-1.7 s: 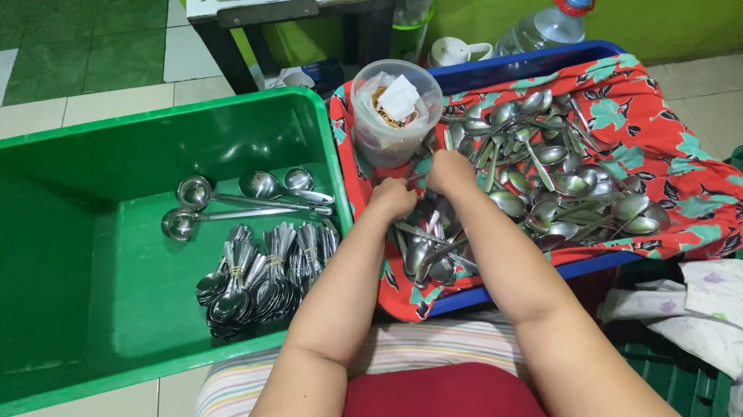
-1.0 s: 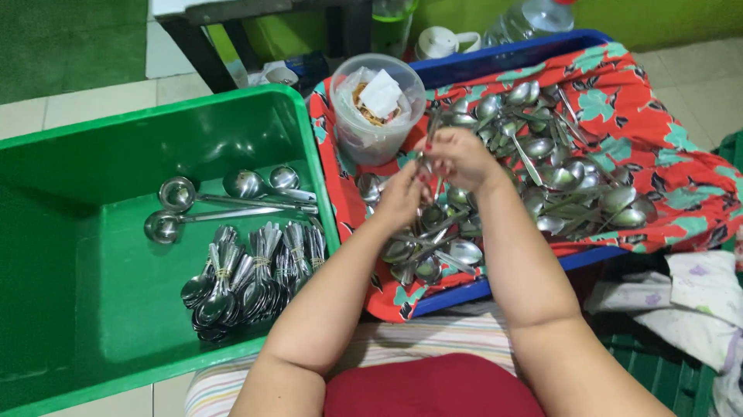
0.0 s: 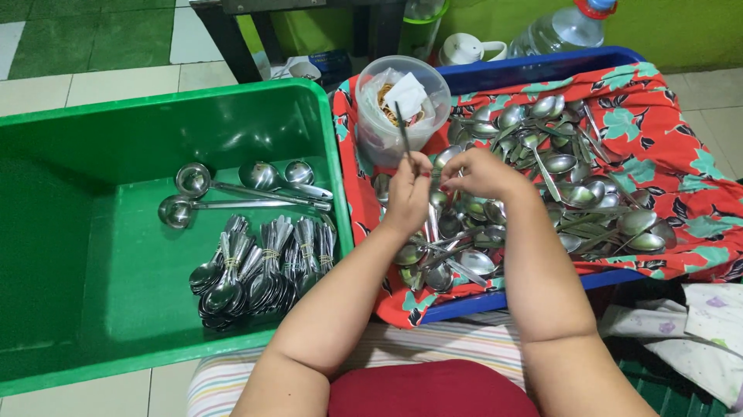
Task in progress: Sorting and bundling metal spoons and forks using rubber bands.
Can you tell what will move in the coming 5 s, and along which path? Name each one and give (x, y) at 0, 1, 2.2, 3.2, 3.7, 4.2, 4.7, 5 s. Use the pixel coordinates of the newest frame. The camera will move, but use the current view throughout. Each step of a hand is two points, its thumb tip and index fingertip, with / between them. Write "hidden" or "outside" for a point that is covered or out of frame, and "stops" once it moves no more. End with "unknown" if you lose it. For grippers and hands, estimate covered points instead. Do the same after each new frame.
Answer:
bunch of metal spoons: (409, 153) (437, 164) (403, 154) (418, 160) (425, 159) (376, 142) (404, 143) (429, 147)
left hand: (424, 177)/(430, 167) (445, 183)/(450, 187) (417, 161)/(424, 168) (435, 175)/(437, 182) (439, 179)/(441, 182) (391, 165)/(395, 168) (415, 170)/(423, 161) (439, 172)/(444, 164)
right hand: (451, 187)/(446, 186) (448, 141)/(444, 151) (479, 178)/(472, 175) (505, 145)/(534, 121) (464, 170)/(491, 165) (400, 176)/(398, 184) (450, 151)/(456, 142) (487, 148)/(486, 148)

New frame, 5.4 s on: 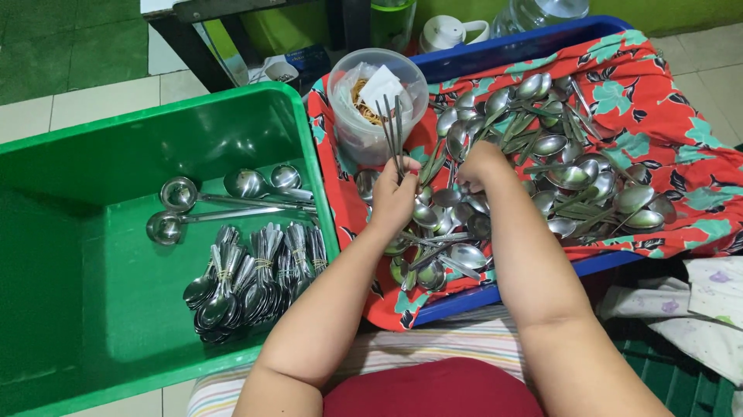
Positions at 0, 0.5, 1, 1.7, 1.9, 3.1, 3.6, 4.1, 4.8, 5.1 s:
bunch of metal spoons: (396, 154) (390, 152) (406, 161) (407, 161) (408, 158) (398, 159) (419, 161) (408, 158) (398, 159) (398, 161)
metal spoon: (467, 180) (503, 102) (427, 152) hidden hidden hidden hidden hidden hidden hidden
metal spoon: hidden hidden hidden hidden (435, 164) (452, 159) (428, 152) hidden hidden hidden
metal spoon: hidden hidden hidden hidden hidden hidden hidden hidden (462, 116) (464, 95)
left hand: (412, 178)/(418, 170) (403, 162)/(415, 166) (412, 167)/(423, 169) (418, 171)/(423, 180) (419, 168)/(427, 177) (411, 162)/(421, 165) (426, 173)/(434, 178) (425, 171)/(428, 167) (412, 163)/(418, 177) (419, 168)/(419, 168)
right hand: (459, 183)/(470, 176) (521, 74)/(516, 82) (423, 130)/(426, 130) (433, 184)/(431, 160) (443, 174)/(435, 162) (468, 100)/(473, 102) (443, 111)/(442, 116) (443, 174)/(451, 152) (459, 134)/(456, 133) (455, 117)/(452, 110)

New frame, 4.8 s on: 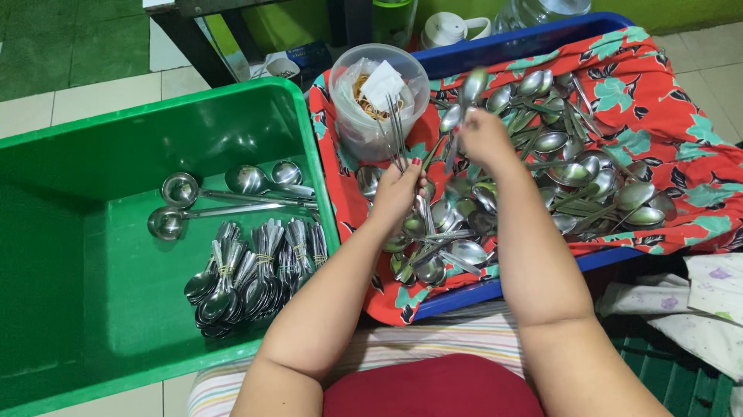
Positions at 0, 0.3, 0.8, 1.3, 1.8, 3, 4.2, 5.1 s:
bunch of metal spoons: (402, 156) (401, 157) (408, 157) (418, 161) (414, 158) (424, 164) (414, 161) (409, 162)
metal spoon: (466, 114) (468, 92) (432, 157) hidden hidden hidden hidden hidden
left hand: (415, 159)/(421, 174) (422, 165)/(422, 165) (425, 155)/(434, 163) (439, 187)/(436, 164) (429, 164)/(436, 172) (443, 189)/(445, 184) (435, 173)/(430, 172) (433, 180)/(424, 170)
right hand: (462, 132)/(459, 130) (459, 114)/(456, 107) (446, 154)/(439, 162) (452, 131)/(450, 121) (423, 174)/(416, 168) (444, 112)/(437, 117) (416, 173)/(417, 180) (446, 126)/(434, 116)

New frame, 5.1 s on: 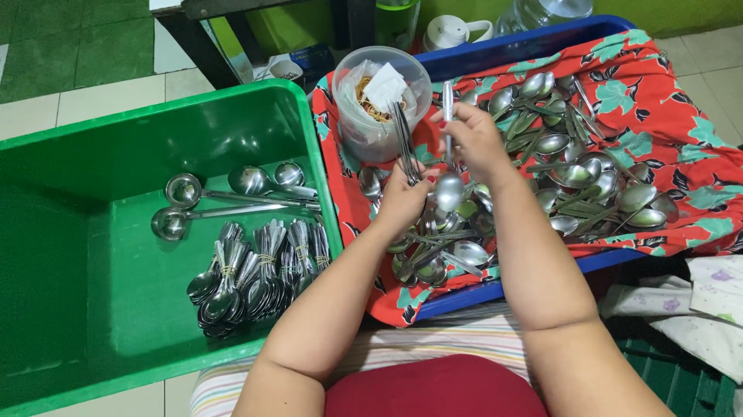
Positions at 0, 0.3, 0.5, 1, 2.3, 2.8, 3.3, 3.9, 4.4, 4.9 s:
bunch of metal spoons: (410, 162) (420, 165) (421, 163) (428, 164) (416, 166) (422, 168) (433, 173) (422, 166) (416, 167) (414, 163)
metal spoon: hidden hidden hidden hidden (453, 158) (432, 173) hidden hidden hidden hidden
metal spoon: hidden hidden hidden hidden hidden hidden hidden hidden (451, 141) (440, 169)
metal spoon: hidden hidden hidden hidden hidden hidden hidden hidden (461, 109) (465, 137)
left hand: (434, 180)/(425, 170) (436, 185)/(431, 177) (441, 176)/(432, 173) (443, 178)/(440, 176) (439, 172)/(433, 164) (435, 178)/(432, 169) (462, 206)/(450, 161) (451, 189)/(435, 166) (442, 172)/(430, 155) (414, 150)/(432, 153)
right hand: (447, 127)/(435, 117) (425, 132)/(423, 122) (423, 135)/(427, 127) (446, 175)/(468, 159) (469, 154)/(467, 150) (454, 191)/(444, 189) (470, 165)/(484, 151) (483, 163)/(492, 163) (451, 139)/(450, 131) (435, 155)/(440, 144)

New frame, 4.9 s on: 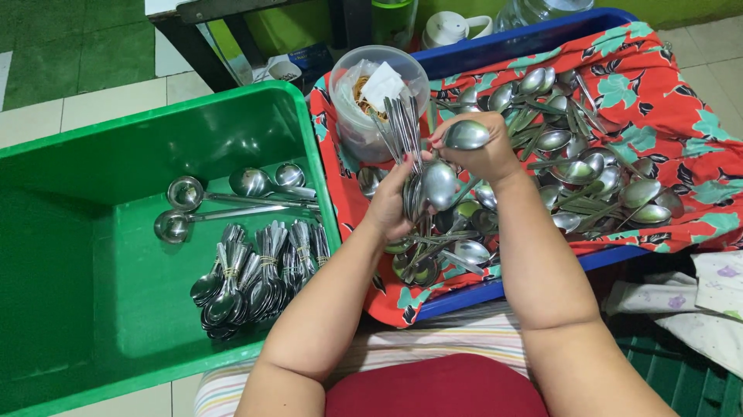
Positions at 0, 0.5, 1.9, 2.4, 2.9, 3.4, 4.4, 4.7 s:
bunch of metal spoons: (411, 162) (414, 163) (411, 165) (418, 169) (433, 172) (443, 177) (409, 167) (426, 172)
metal spoon: (462, 136) (453, 139) (490, 99) (439, 149) hidden hidden hidden hidden
left hand: (410, 149)/(429, 152) (438, 176)/(429, 161) (427, 163)/(427, 164) (434, 168)/(434, 166) (453, 181)/(451, 180) (456, 191)/(457, 189) (424, 166)/(420, 162) (439, 185)/(435, 176)
right hand: (432, 154)/(437, 143) (427, 152)/(428, 142) (482, 119)/(475, 126) (440, 182)/(428, 152) (447, 136)/(446, 131) (422, 158)/(417, 165) (460, 106)/(464, 115) (466, 98)/(473, 110)

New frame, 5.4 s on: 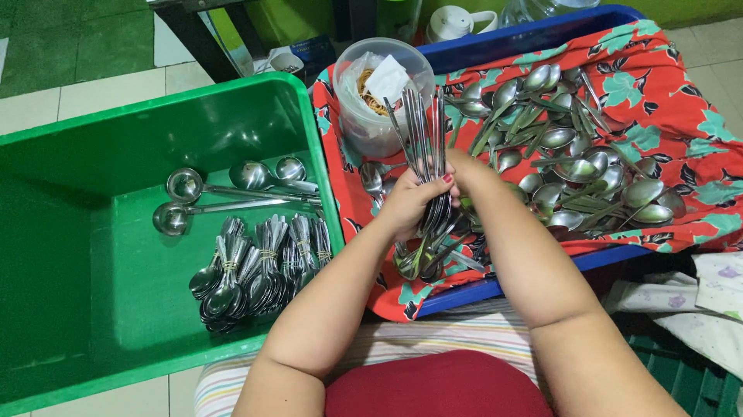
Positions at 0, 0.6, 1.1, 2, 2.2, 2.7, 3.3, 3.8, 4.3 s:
bunch of metal spoons: (431, 166) (427, 165) (421, 161) (416, 159) (420, 159) (428, 163) (427, 161) (424, 158) (418, 156)
metal spoon: hidden hidden (446, 143) (477, 127) (470, 150) (440, 148) hidden hidden hidden
left hand: (448, 175)/(448, 172) (446, 173)/(444, 168) (438, 165)/(436, 162) (433, 161)/(432, 159) (434, 169)/(434, 162) (444, 173)/(439, 168) (446, 161)/(446, 160) (442, 160)/(441, 157) (435, 159)/(434, 150)
right hand: (449, 154)/(444, 149) (430, 161)/(426, 156) (458, 141)/(440, 128) (459, 93)/(457, 102) (465, 95)/(456, 94) (422, 125)/(425, 106) (431, 163)/(426, 167) (432, 158)/(429, 168) (451, 122)/(453, 130)

